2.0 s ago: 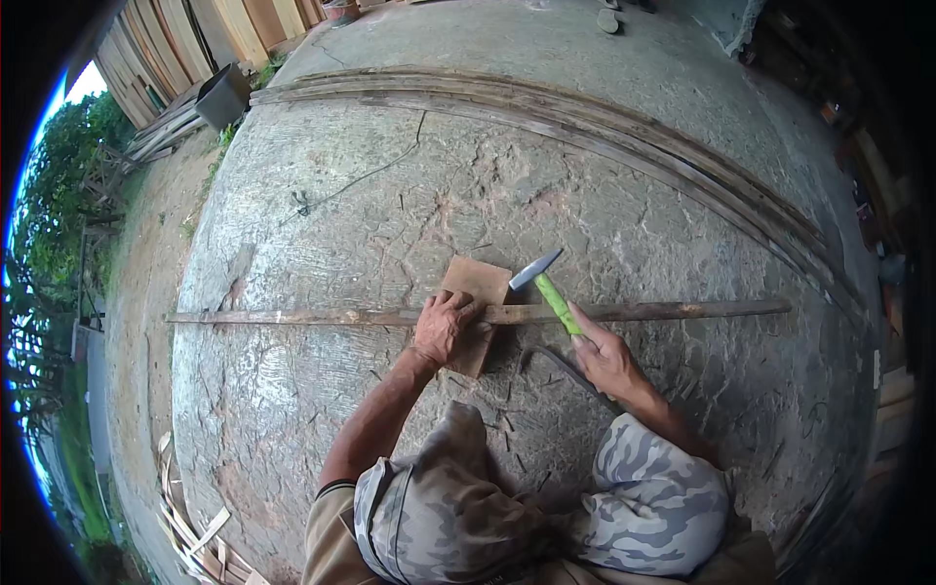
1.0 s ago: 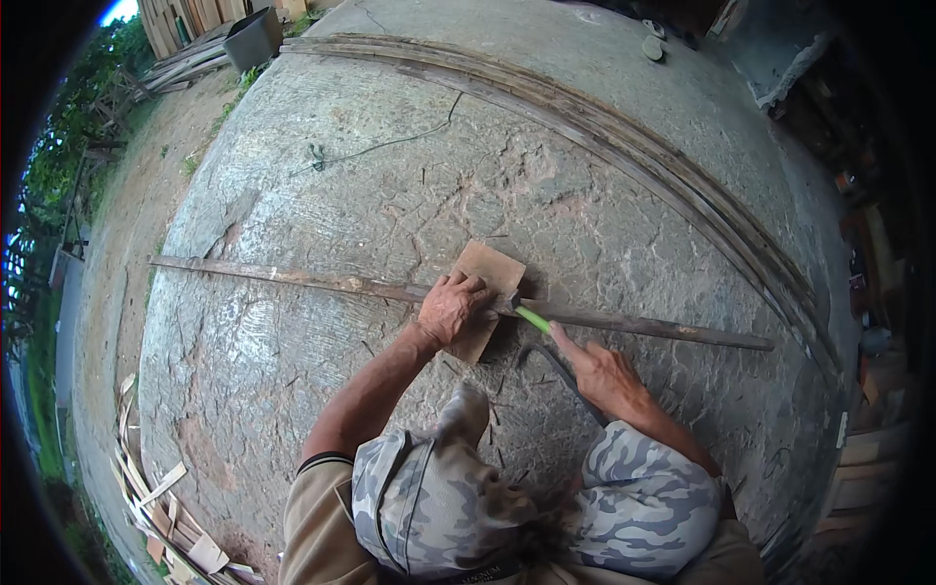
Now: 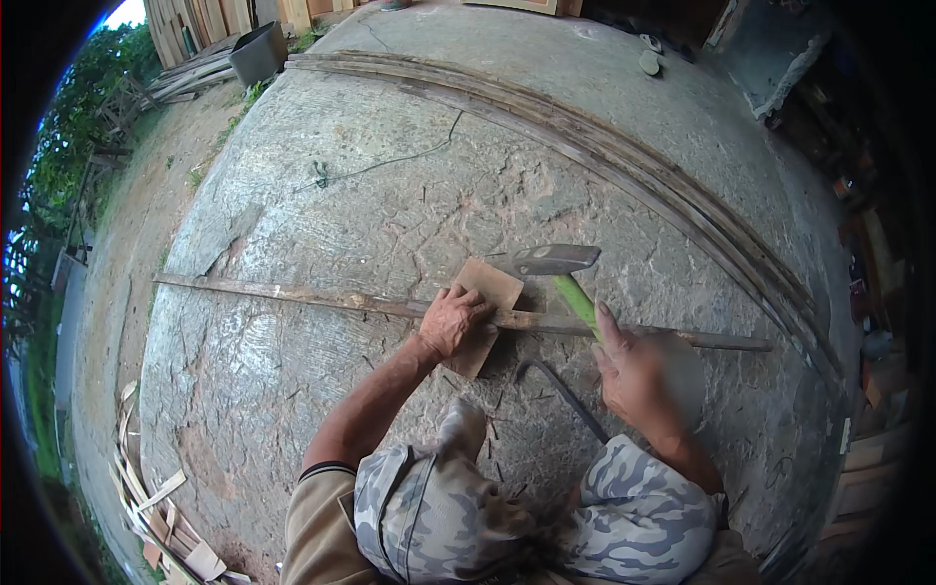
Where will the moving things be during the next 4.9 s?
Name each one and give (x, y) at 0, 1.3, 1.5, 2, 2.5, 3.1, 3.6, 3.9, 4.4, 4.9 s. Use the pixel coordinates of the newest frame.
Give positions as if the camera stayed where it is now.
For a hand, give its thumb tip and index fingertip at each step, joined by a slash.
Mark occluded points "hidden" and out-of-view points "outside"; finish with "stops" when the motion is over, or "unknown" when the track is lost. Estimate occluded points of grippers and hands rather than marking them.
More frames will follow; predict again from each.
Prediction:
green-handled hammer: (572, 290) (572, 330) (609, 342) (572, 374) (656, 269) (622, 265) (608, 266) (580, 306) (578, 298) (582, 298)
long weathered wooden slat: (468, 313) (480, 314) (475, 304) (465, 282) (470, 286) (456, 294) (460, 294) (452, 296) stops
rectangular wooden block: (477, 316) (477, 316) (477, 316) (477, 316) (470, 323) (498, 301) stops
left hand: (484, 325)/(492, 308) (474, 326)/(478, 306) (447, 311)/(454, 294) (388, 293)/(387, 285) (449, 360)/(423, 330) (479, 337)/(454, 312) (503, 308)/(504, 285) stops
right hand: (600, 358)/(611, 311) (578, 380)/(595, 339) (612, 389)/(631, 349) (586, 414)/(591, 380) (641, 296)/(645, 288) (600, 284)/(607, 275) (600, 289)/(598, 283) (589, 341)/(591, 312) (585, 344)/(594, 308) (585, 352)/(598, 310)

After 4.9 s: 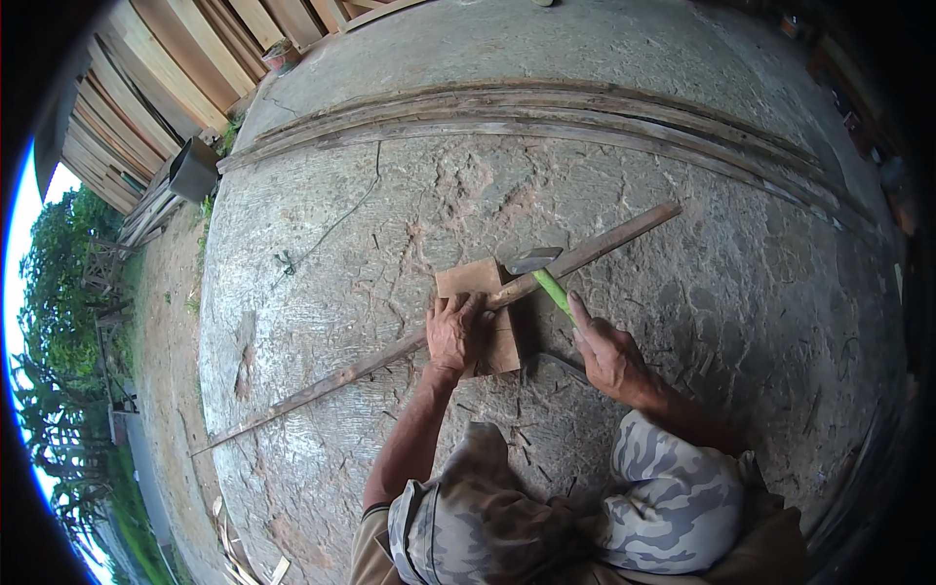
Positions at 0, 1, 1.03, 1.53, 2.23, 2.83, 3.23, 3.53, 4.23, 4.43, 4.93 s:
green-handled hammer: (550, 285) (537, 276) (539, 276) (537, 283) (547, 286) (553, 270) (676, 377) (552, 287) (545, 280) stops

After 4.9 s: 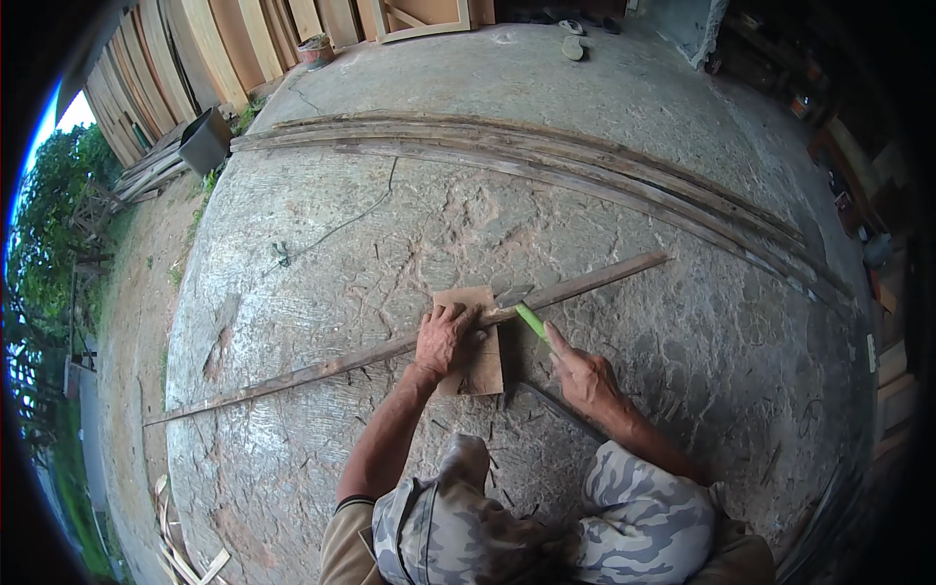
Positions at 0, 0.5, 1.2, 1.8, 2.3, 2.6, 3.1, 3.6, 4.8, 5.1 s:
green-handled hammer: (529, 317) (648, 371) (659, 375) stops
long weathered wooden slat: (424, 338) (427, 341) (425, 347) (428, 349) (424, 347) (436, 397) (491, 429) (486, 429) (541, 422) (535, 423)
dark steel crowbar: (560, 407) (560, 407) (595, 328) (504, 313) (616, 334) (633, 388) (621, 370) (616, 366) (690, 387) (723, 376)
left hand: (477, 333)/(473, 309) (466, 332)/(466, 322) (432, 320)/(422, 339) (431, 322)/(425, 344) (428, 323)/(421, 337) (467, 388)/(448, 379) (564, 424)/(568, 402) (563, 440)/(562, 431) (549, 437)/(556, 403) (518, 434)/(526, 412)
right hand: (561, 365)/(557, 326) (628, 430)/(629, 409) (658, 350)/(654, 336) (563, 277)/(567, 274) (659, 359)/(670, 356) (680, 383)/(677, 415) (685, 389)/(685, 380) (663, 402)/(663, 387) (731, 418)/(723, 398) (752, 408)/(751, 399)

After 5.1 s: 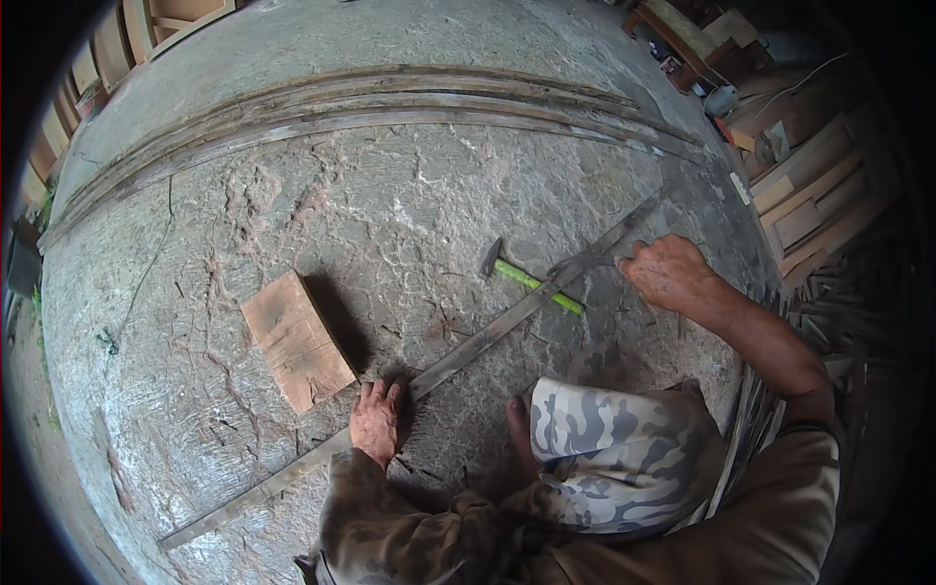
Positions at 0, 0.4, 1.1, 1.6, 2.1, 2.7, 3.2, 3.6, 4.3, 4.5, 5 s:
long weathered wooden slat: (414, 388) (415, 389) (416, 393) (438, 384) (440, 382) (430, 371) (461, 369) (457, 384) (419, 391) (424, 384) (427, 383)
dark steel crowbar: (595, 259) (578, 272) (592, 266) (590, 327) (587, 346) (556, 343) (599, 333) (536, 332) (447, 362) (429, 315) (415, 283)
left hand: (404, 407)/(399, 380) (407, 408)/(402, 381) (408, 414)/(403, 384) (417, 417)/(398, 399) (418, 415)/(401, 404) (397, 418)/(384, 412) (440, 405)/(427, 388) (393, 434)/(377, 399) (371, 433)/(365, 411) (392, 427)/(384, 392) (408, 468)/(400, 446)
right hand: (643, 279)/(637, 270) (619, 288)/(620, 290) (646, 263)/(640, 257) (631, 348)/(618, 339) (623, 362)/(605, 352) (575, 376)/(565, 361) (574, 381)/(573, 380) (575, 363)/(566, 352) (533, 352)/(503, 336) (508, 317)/(479, 303) (477, 346)/(455, 334)

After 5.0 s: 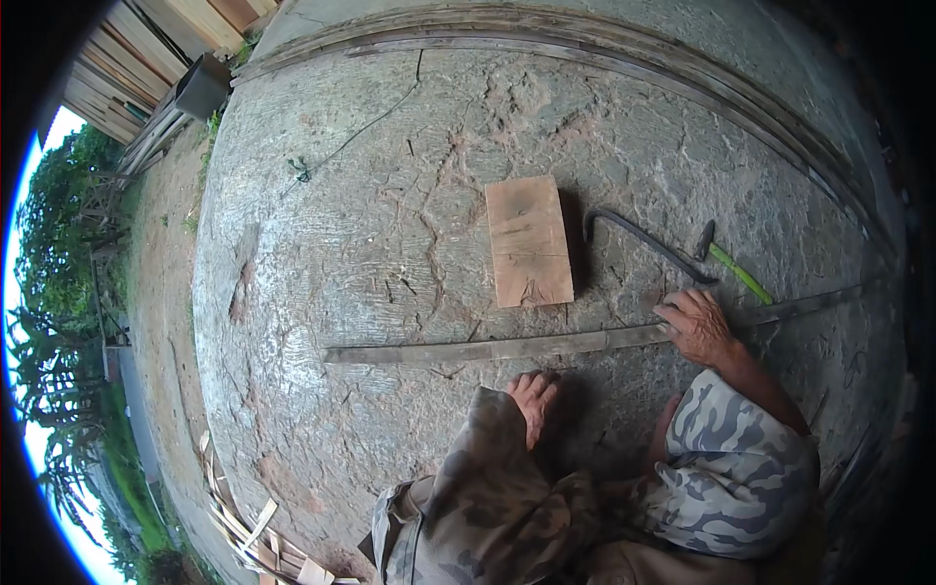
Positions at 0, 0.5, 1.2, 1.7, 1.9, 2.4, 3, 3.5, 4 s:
long weathered wooden slat: (614, 339) (611, 346) (693, 303) (897, 334) hidden hidden hidden hidden hidden
long weathered wooden slat: hidden hidden hidden hidden hidden hidden hidden (589, 57) (561, 93)
left hand: (551, 407)/(556, 383) (491, 365)/(486, 352) (482, 301)/(473, 276) (568, 273)/(567, 234) (549, 261)/(546, 222) (558, 248)/(548, 215) (561, 239)/(546, 209) (566, 246)/(551, 215) (562, 233)/(552, 206)
right hand: (673, 329)/(661, 308) (689, 344)/(681, 332) (693, 304)/(678, 279) (894, 346)/(904, 321) unknown

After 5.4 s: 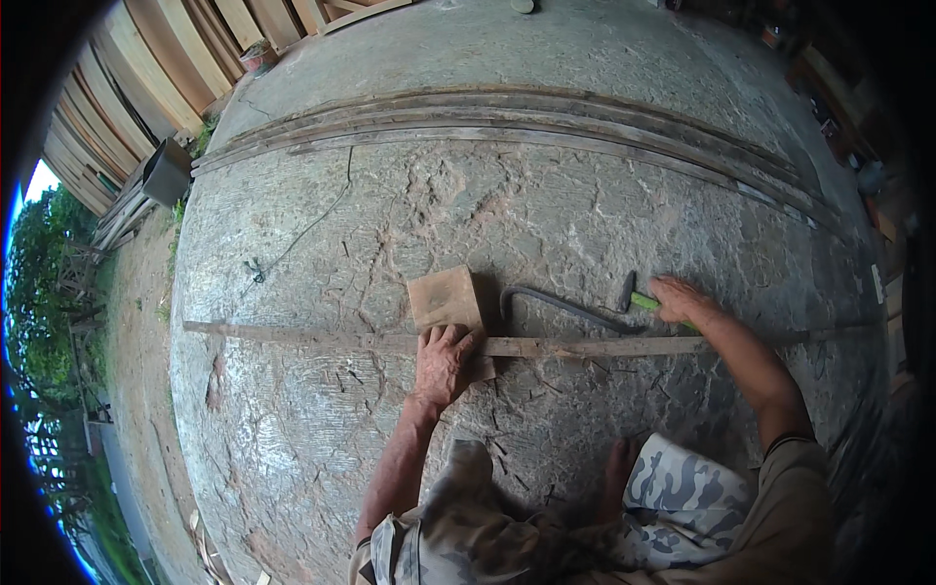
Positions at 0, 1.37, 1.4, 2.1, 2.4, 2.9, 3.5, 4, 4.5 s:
green-handled hammer: (648, 301) (538, 351) (538, 357) (499, 294) (538, 325) (553, 351) (517, 333) (513, 309) (516, 338)
long weathered wooden slat: (548, 347) (516, 339) (516, 340) (523, 341) stops
right hand: (655, 319)/(655, 295) (559, 341)/(528, 336) (563, 352)/(535, 349) (546, 301)/(506, 281) (574, 359)/(554, 315) (577, 380)/(569, 352) (572, 356)/(527, 320) (570, 347)/(537, 301) (572, 370)/(534, 331)

